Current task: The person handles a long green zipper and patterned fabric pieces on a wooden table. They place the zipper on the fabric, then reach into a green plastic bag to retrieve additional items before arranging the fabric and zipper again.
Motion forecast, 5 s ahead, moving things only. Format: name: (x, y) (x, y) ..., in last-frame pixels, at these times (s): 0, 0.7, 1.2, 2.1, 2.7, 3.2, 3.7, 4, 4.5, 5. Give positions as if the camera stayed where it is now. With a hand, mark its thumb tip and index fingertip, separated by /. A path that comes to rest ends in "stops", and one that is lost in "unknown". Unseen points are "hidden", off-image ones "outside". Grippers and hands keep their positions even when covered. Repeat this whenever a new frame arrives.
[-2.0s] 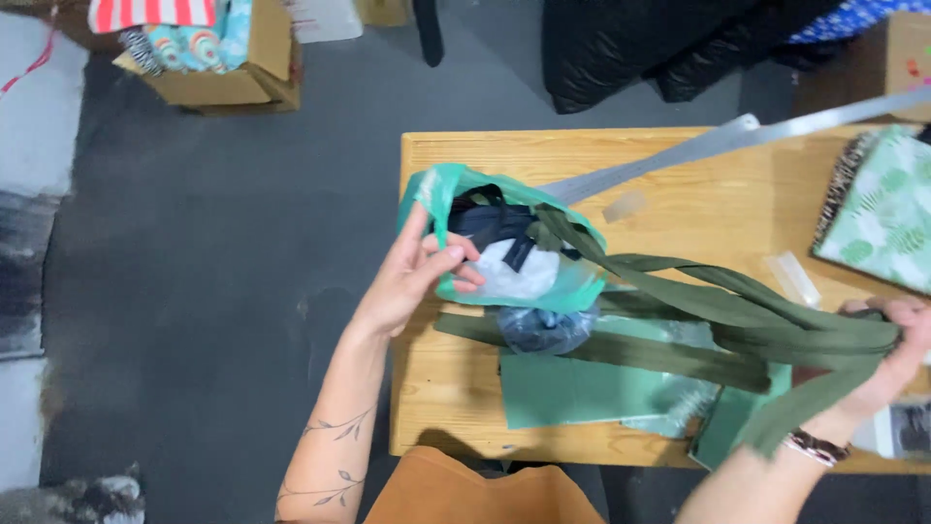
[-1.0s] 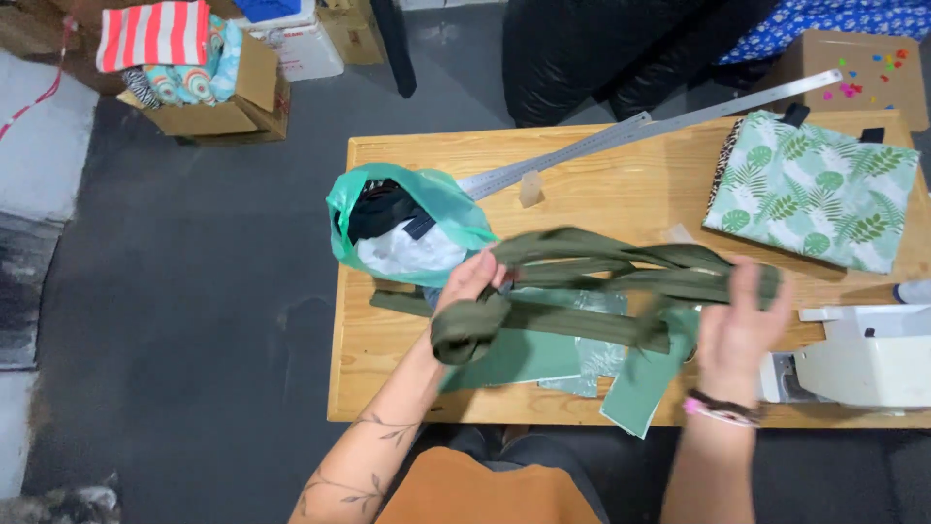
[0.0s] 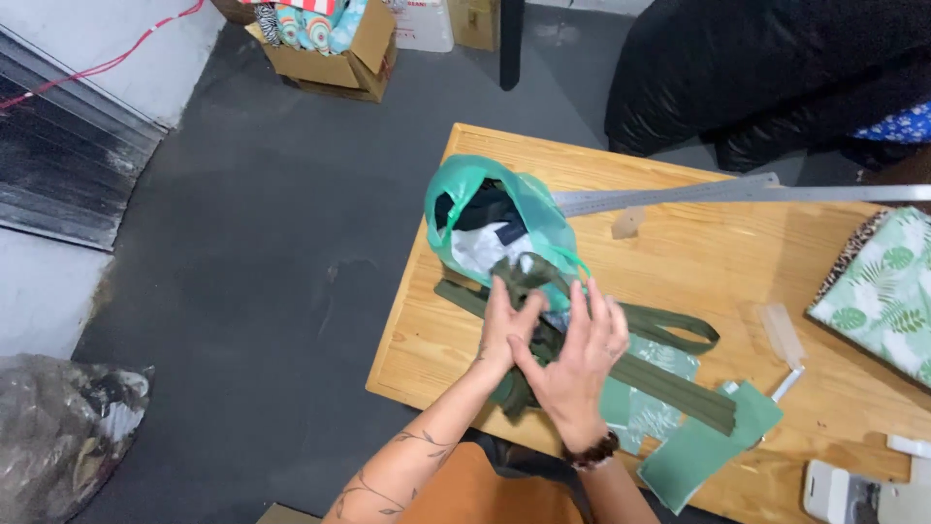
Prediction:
green plastic bag: (499, 226) (499, 226) (514, 194) (519, 207) (503, 202) (510, 192) stops
bundle of olive zipper tape: (531, 327) (521, 284) (486, 167) (478, 167) (478, 167) (478, 167) (478, 167) (478, 167) (478, 167) hidden
small blue plastic bag: (516, 296) (516, 296) (516, 296) (533, 287) (515, 219) (502, 168) stops
folded olive zipper length: (662, 325) (662, 325) (662, 325) (662, 325) (662, 325) (662, 325) (623, 313) (606, 324) (577, 291) (547, 257)
left hand: (545, 297)/(532, 287) (451, 278)/(465, 276) (425, 164)/(449, 138) (469, 220)/(460, 135) (445, 252)/(451, 167) (470, 211)/(464, 146) (623, 345)/(628, 297) (661, 367)/(668, 313) (653, 371)/(640, 365) (477, 243)/(451, 260)
right hand: (505, 337)/(573, 281) (502, 289)/(526, 304) (482, 150)/(488, 172) (558, 305)/(551, 273) (516, 185)/(520, 165) (654, 297)/(674, 268) (675, 340)/(670, 323) (711, 377)/(691, 338) (630, 425)/(697, 328) (548, 254)/(538, 263)

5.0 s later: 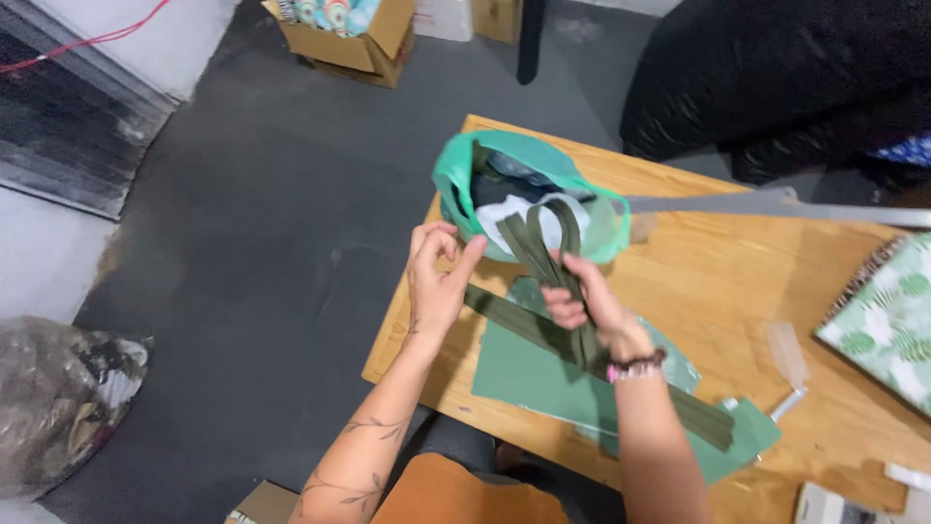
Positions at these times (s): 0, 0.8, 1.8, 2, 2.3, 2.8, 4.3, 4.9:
green plastic bag: (527, 196) (527, 182) (511, 354) (538, 397) (558, 409) (560, 405) (564, 422) (558, 402)
left hand: (486, 244)/(458, 259) (438, 142)/(459, 109) (559, 287)/(533, 309) (546, 344)/(500, 346) (543, 382)/(538, 394) (578, 366)/(548, 359) (561, 403)/(541, 418) (546, 375)/(520, 377)
right hand: (557, 259)/(546, 267) (459, 174)/(459, 173) (580, 264)/(566, 275) (569, 299)/(556, 303) (568, 350)/(565, 335) (559, 436)/(558, 433) (580, 369)/(572, 366) (598, 419)/(595, 416)

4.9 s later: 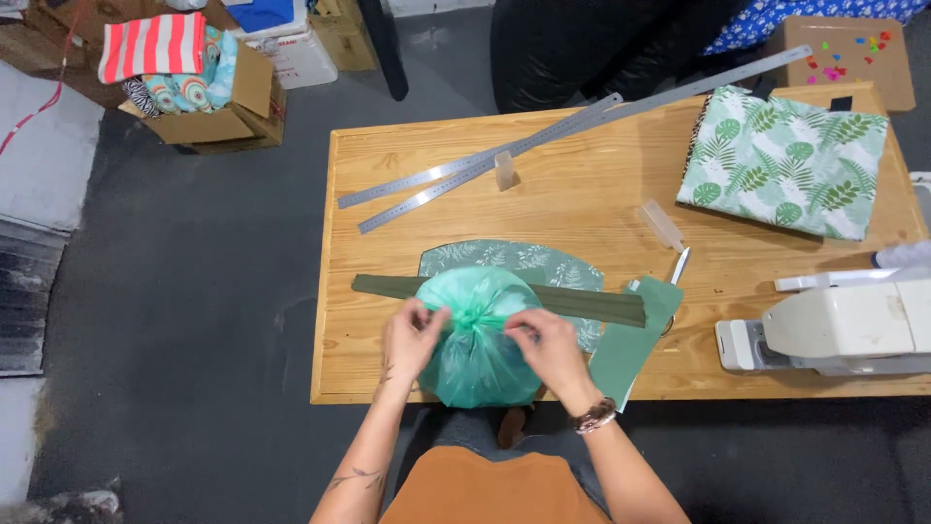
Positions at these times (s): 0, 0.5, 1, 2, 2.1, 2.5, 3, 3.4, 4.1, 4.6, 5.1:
green plastic bag: (477, 338) (474, 339) (370, 144) (362, 145) stops
long olive green zipper: (545, 300) (545, 300) (545, 300) (510, 278) (516, 280) (537, 291) (597, 271) (591, 256) (544, 237) (574, 211) (467, 194)
long olive green zipper: hidden hidden hidden hidden hidden hidden (561, 262) (568, 262) (545, 251) (603, 201) (574, 198)
large plain green fabric piece: (490, 327) (490, 327) (490, 327) (490, 327) (490, 327) (494, 315) (603, 227) (607, 159) stops
stack of fern-print fabric panels: (531, 269) (531, 269) (531, 269) (531, 269) (531, 269) (531, 269) (531, 269) (531, 269) (531, 269) (424, 300) (417, 289)
left hand: (455, 317)/(434, 328) (459, 324)/(461, 310) (355, 141)/(349, 132) (467, 315)/(461, 276) (475, 312)/(462, 279) (499, 289)/(480, 286) (584, 199)/(586, 201) (579, 186)/(559, 174) (489, 340)/(479, 302) (391, 339)/(374, 322) (371, 311)/(349, 302)
right hand: (507, 333)/(501, 330) (546, 339)/(541, 333) (562, 328)/(559, 324) (615, 310)/(619, 307) (621, 315)/(622, 307) (569, 356)/(560, 352) (590, 363)/(581, 362) (614, 359)/(604, 357) (675, 286)/(681, 283) (659, 263)/(699, 267) (486, 294)/(511, 269)

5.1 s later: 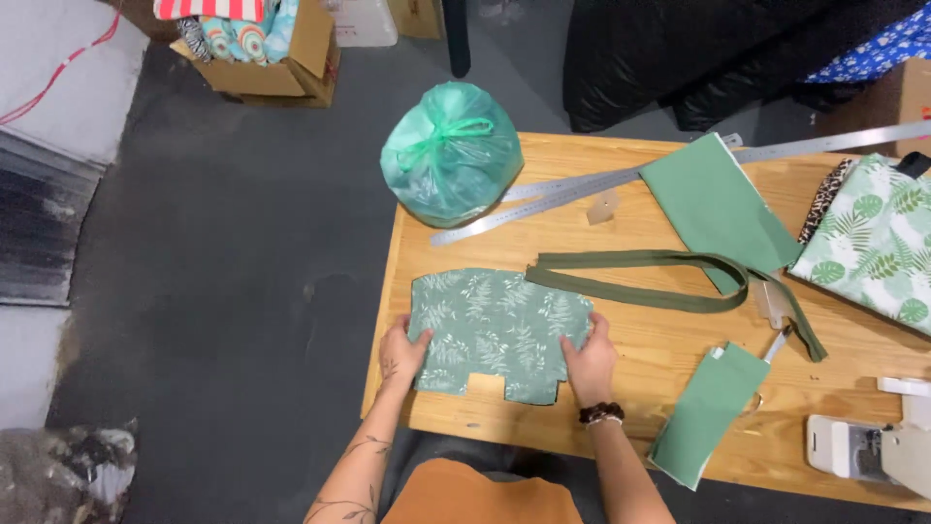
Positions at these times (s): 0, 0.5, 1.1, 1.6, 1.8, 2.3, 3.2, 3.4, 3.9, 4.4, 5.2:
green plastic bag: (451, 154) (451, 154) (451, 154) (451, 154) (451, 154) (451, 154) (451, 154) (451, 154) (370, 156) (182, 341) (99, 163)
stack of fern-print fabric panels: (500, 332) (480, 274) (472, 297) (484, 316) (486, 319) (489, 315) (502, 268) (514, 268) (483, 250) (446, 205) hidden
single fern-print fabric panel: hidden hidden hidden (585, 374) (580, 387) (504, 394) (484, 348) stops
left hand: (433, 329)/(409, 313) (416, 294)/(400, 275) (422, 299)/(412, 280) (457, 309)/(427, 268) (465, 327)/(452, 321) (452, 345)/(443, 339) (437, 316)/(429, 305) (444, 205)/(420, 173) (317, 174)/(305, 156) (114, 362)/(108, 343) (32, 183)/(28, 164)
right hand: (563, 338)/(593, 314) (588, 305)/(597, 304) (590, 312)/(592, 310) (629, 366)/(635, 349) (631, 379)/(636, 375) (568, 302)/(605, 300) (592, 246)/(565, 225) (601, 253)/(571, 240) (508, 201)/(505, 205) (516, 149)/(532, 158) (196, 162)/(211, 155)

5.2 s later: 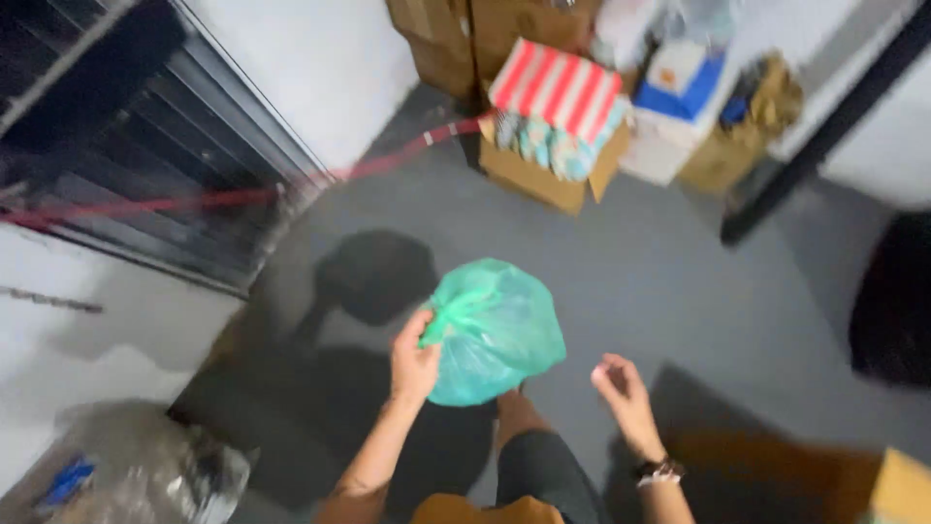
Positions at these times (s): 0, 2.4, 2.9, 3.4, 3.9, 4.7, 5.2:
left hand: (435, 345)/(439, 322) (440, 253)/(445, 259) outside outside outside outside outside
right hand: (602, 380)/(605, 366) (475, 315)/(480, 313) outside outside outside outside outside

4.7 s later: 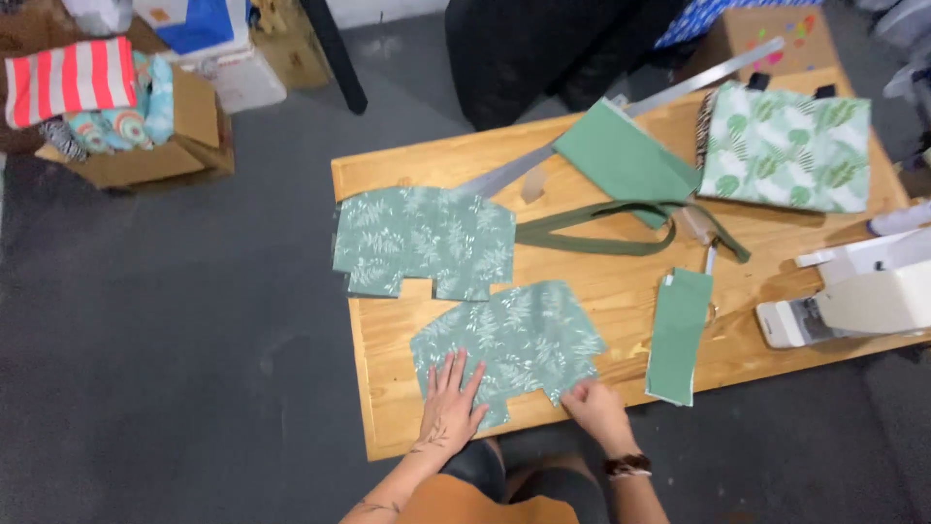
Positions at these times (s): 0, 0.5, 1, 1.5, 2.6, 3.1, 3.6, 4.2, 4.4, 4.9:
long olive green zipper: (611, 247) (611, 247) (611, 247) (599, 271) (512, 295) (530, 290) stops
long olive green zipper: (618, 207) (618, 207) (618, 207) (618, 207) (618, 207) (618, 207) (622, 201) (561, 269) (556, 276) (505, 322)
left hand: (488, 402)/(484, 362) (473, 408)/(481, 374) (510, 300)/(496, 268) (610, 297)/(591, 250) (403, 332)/(398, 323) (408, 359)/(407, 353) (545, 360)/(548, 353) (580, 281)/(586, 264) (581, 282)/(583, 266) (427, 319)/(431, 306)
right hand: (566, 397)/(578, 407) (544, 363)/(538, 324) (605, 279)/(600, 265) (599, 281)/(590, 276) (611, 283)/(607, 273) (686, 260)/(685, 253) (714, 234)/(716, 226) (645, 344)/(644, 298) (643, 318)/(644, 315) (651, 292)/(659, 290)

